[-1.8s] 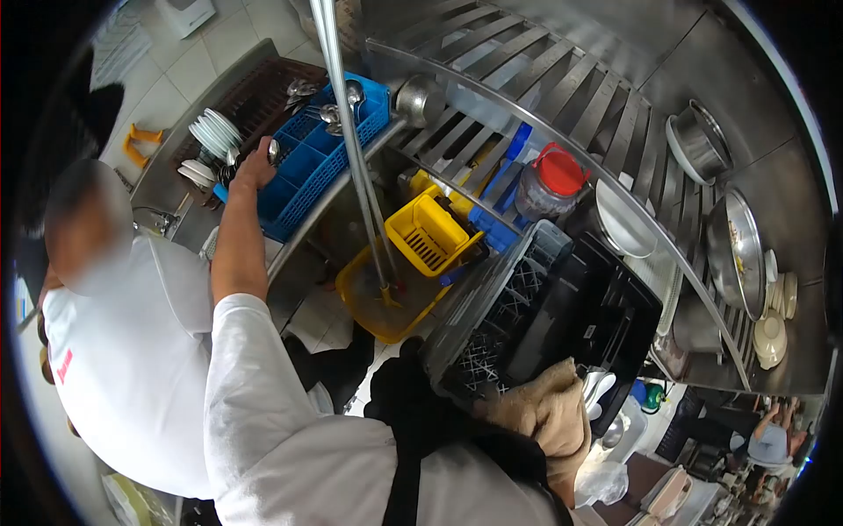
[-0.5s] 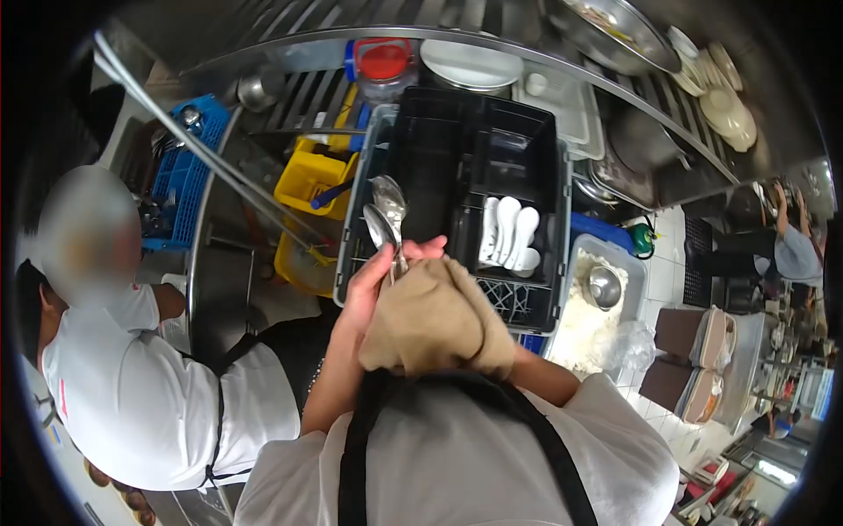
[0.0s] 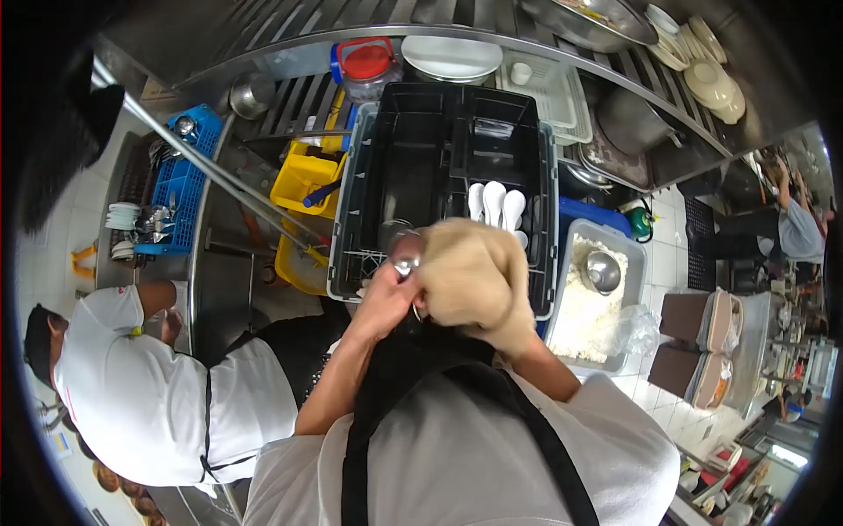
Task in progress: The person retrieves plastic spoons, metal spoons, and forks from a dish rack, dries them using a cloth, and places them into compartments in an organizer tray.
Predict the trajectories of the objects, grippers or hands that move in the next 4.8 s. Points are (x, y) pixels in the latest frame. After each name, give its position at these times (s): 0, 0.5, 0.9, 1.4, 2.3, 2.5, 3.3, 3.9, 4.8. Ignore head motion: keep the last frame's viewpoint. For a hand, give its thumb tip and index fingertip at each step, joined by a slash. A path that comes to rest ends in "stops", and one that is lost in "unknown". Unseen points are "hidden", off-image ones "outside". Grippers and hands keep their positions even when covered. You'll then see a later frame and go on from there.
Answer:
beige cloth: (474, 279) (432, 281) (437, 267) (400, 259) (397, 307) (409, 268) (415, 291) (416, 263) (419, 267)
small bunch of metal spoons: (404, 260) (359, 261) (355, 277) (327, 297) (346, 298) (335, 296) (359, 261) (342, 256) (339, 266)
metal spoon: hidden (397, 259) (405, 290) (426, 174) (397, 141) stops
metal spoon: hidden hidden hidden hidden (440, 235) (415, 190) (422, 159) stops
metal spoon: hidden hidden hidden hidden hidden hidden (385, 270) (390, 281) (395, 215)
left hand: (426, 266)/(428, 273) (375, 283)/(373, 285) (372, 298)/(375, 300) (322, 301)/(337, 305) (362, 304)/(372, 308) (340, 298)/(352, 301) (352, 300)/(360, 320) (358, 299)/(366, 307) (333, 292)/(352, 288)
right hand: (453, 313)/(478, 245) (435, 267)/(423, 244) (422, 286)/(428, 247) (384, 292)/(410, 237) (425, 256)/(384, 264) (425, 252)/(396, 243) (390, 290)/(389, 253) (403, 257)/(383, 253) (445, 237)/(427, 227)

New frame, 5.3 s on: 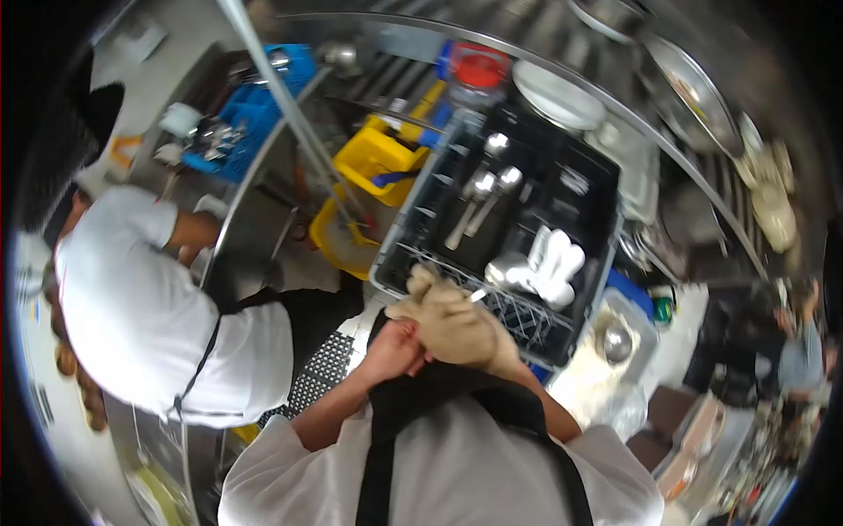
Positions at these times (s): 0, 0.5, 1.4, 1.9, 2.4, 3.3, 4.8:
beige cloth: (448, 321) (462, 295) (402, 229) (387, 230) (384, 248) (580, 381) (549, 348)
bunch of metal forks: hidden (223, 134) (225, 125) (226, 121) (192, 118) (567, 318) (529, 314)
left hand: (433, 327)/(436, 341) (298, 192)/(273, 191) (243, 117)/(220, 140) (251, 128)/(230, 133) (223, 109)/(213, 112) (548, 269)/(540, 282) (514, 317)/(511, 325)
right hand: (452, 327)/(455, 294) (455, 310)/(451, 259) (417, 206)/(407, 192) (407, 208)/(403, 190) (390, 257)/(402, 235) (566, 367)/(567, 333) (555, 333)/(545, 303)

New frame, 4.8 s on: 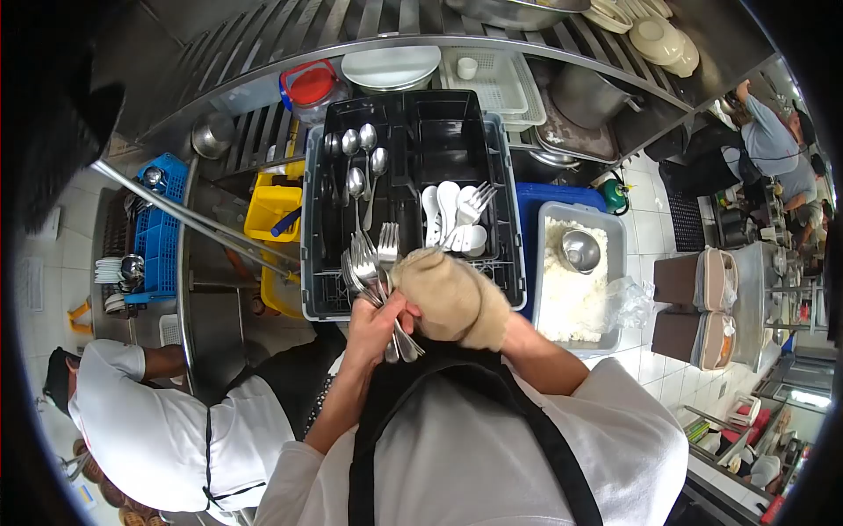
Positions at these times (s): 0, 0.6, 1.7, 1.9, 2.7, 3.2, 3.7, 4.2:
beige cloth: (450, 299) (463, 256) (449, 276) (454, 250) (458, 252) (433, 254) (441, 250) (461, 247)
bunch of metal forks: (377, 283) (388, 265) (394, 260) (378, 274) (381, 284) (360, 266) (353, 267) (328, 270)
metal fork: (465, 218) (440, 141) (440, 141) hidden hidden hidden hidden hidden
metal fork: hidden hidden hidden (429, 239) (418, 285) hidden hidden hidden
metal fork: hidden hidden hidden hidden hidden hidden (399, 269) (388, 251)
left hand: (403, 288)/(410, 296) (410, 269)/(415, 280) (413, 266)/(424, 280) (395, 273)/(409, 282) (399, 283)/(408, 289) (390, 281)/(396, 285) (379, 286)/(386, 292) (356, 267)/(364, 274)
right hand: (445, 282)/(426, 259) (432, 259)/(418, 255) (439, 268)/(418, 268) (447, 238)/(428, 244) (445, 233)/(435, 234) (397, 247)/(403, 226) (407, 247)/(417, 229) (418, 254)/(425, 233)

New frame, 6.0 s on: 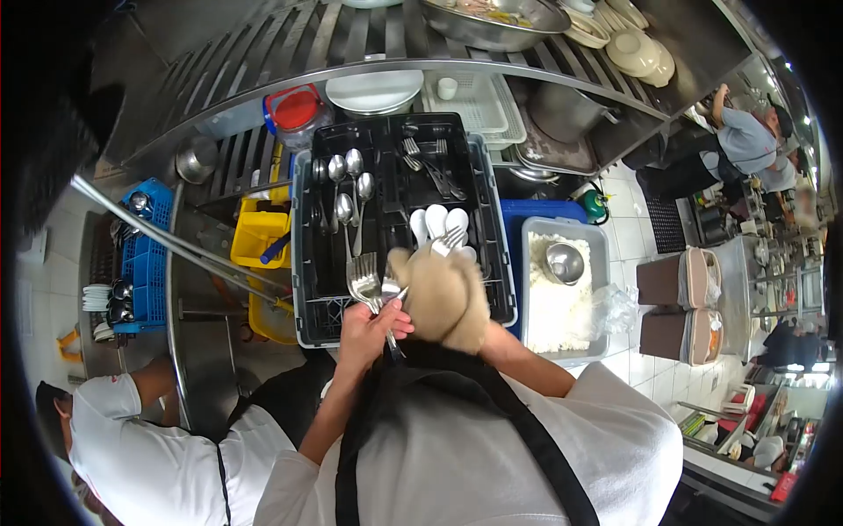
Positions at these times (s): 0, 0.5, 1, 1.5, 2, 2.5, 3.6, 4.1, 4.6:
beige cloth: (441, 299) (444, 280) (444, 298) (432, 281) (436, 259) (440, 306) (437, 296) (434, 264) (427, 317)
bunch of metal forks: (373, 292) (344, 287) (376, 288) (360, 303) (352, 311) (388, 290) (384, 306) (372, 319) hidden
metal fork: (444, 246) (438, 167) (438, 167) hidden hidden hidden hidden hidden hidden
left hand: (394, 303)/(401, 310) (362, 281)/(373, 280) (400, 299)/(404, 302) (381, 311)/(389, 320) (369, 319)/(380, 316) (415, 309)/(419, 316) (400, 319)/(409, 323) (372, 317)/(388, 312) (401, 330)/(412, 342)
right hand: (390, 310)/(389, 310) (472, 237)/(431, 252) (411, 303)/(413, 295) (408, 272)/(386, 285) (451, 210)/(436, 211) (434, 280)/(413, 297) (422, 282)/(428, 284) (451, 221)/(427, 232) (419, 298)/(424, 290)

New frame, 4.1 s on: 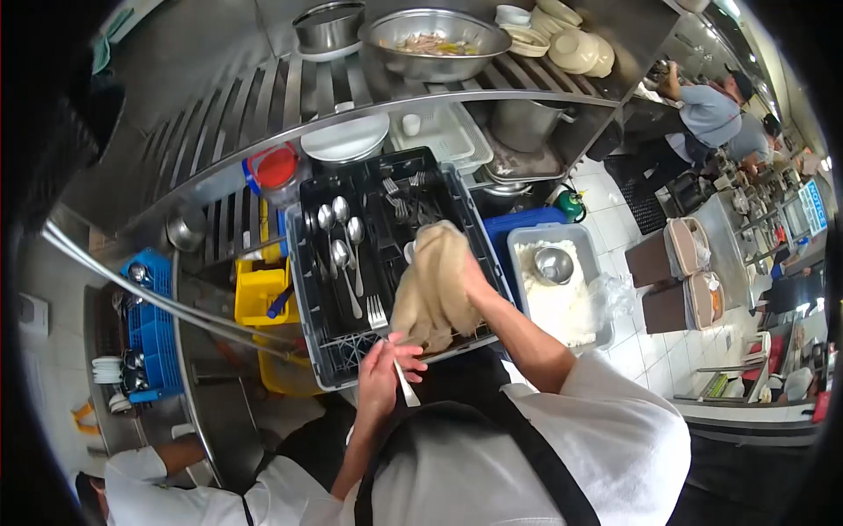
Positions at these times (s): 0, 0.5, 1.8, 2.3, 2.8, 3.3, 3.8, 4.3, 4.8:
beige cloth: (435, 285) (439, 333) hidden hidden hidden hidden hidden hidden hidden
bunch of metal spoons: hidden hidden (133, 380) (133, 380) (123, 364) (126, 365) (101, 382) (133, 348) (296, 354)
left hand: (389, 342)/(401, 336) (418, 347)/(429, 358) (189, 362)/(177, 360) (139, 394)/(124, 397) (131, 364)/(118, 363) (131, 365)/(120, 361) (104, 377)/(98, 376) (137, 346)/(135, 336) (291, 346)/(319, 347)
right hand: (442, 243)/(422, 258) (428, 317)/(430, 309) unknown

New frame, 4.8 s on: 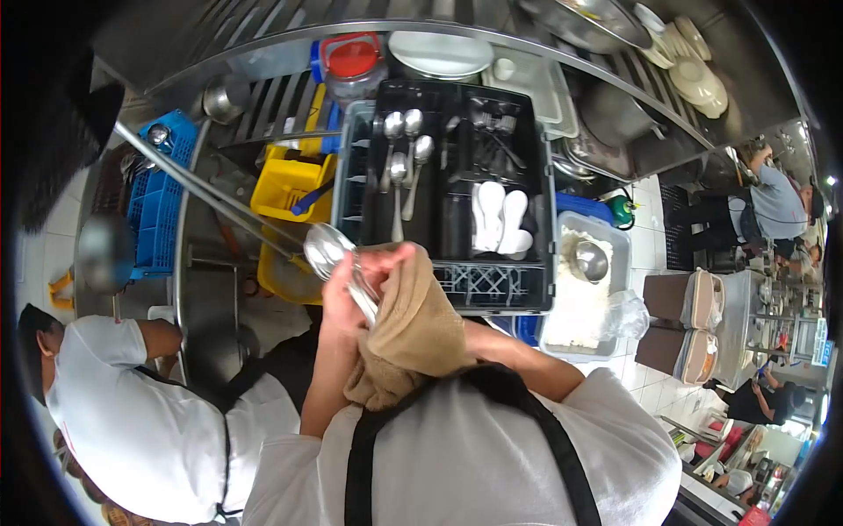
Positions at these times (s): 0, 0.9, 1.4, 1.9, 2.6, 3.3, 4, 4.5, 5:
beige cloth: hidden hidden (439, 285) (422, 315) (447, 275) (429, 280) (426, 293) (412, 291) (429, 275)
bunch of metal spoons: (340, 267) (392, 332) (360, 347) (335, 339) (355, 328) (356, 326) (353, 333) (349, 334) (329, 340)
left hand: (337, 256)/(372, 267) (434, 343)/(431, 340) (385, 360)/(382, 365) (356, 349)/(361, 352) (381, 339)/(382, 333) (379, 338)/(386, 336) (372, 332)/(379, 331) (363, 345)/(375, 340) (358, 342)/(366, 343)

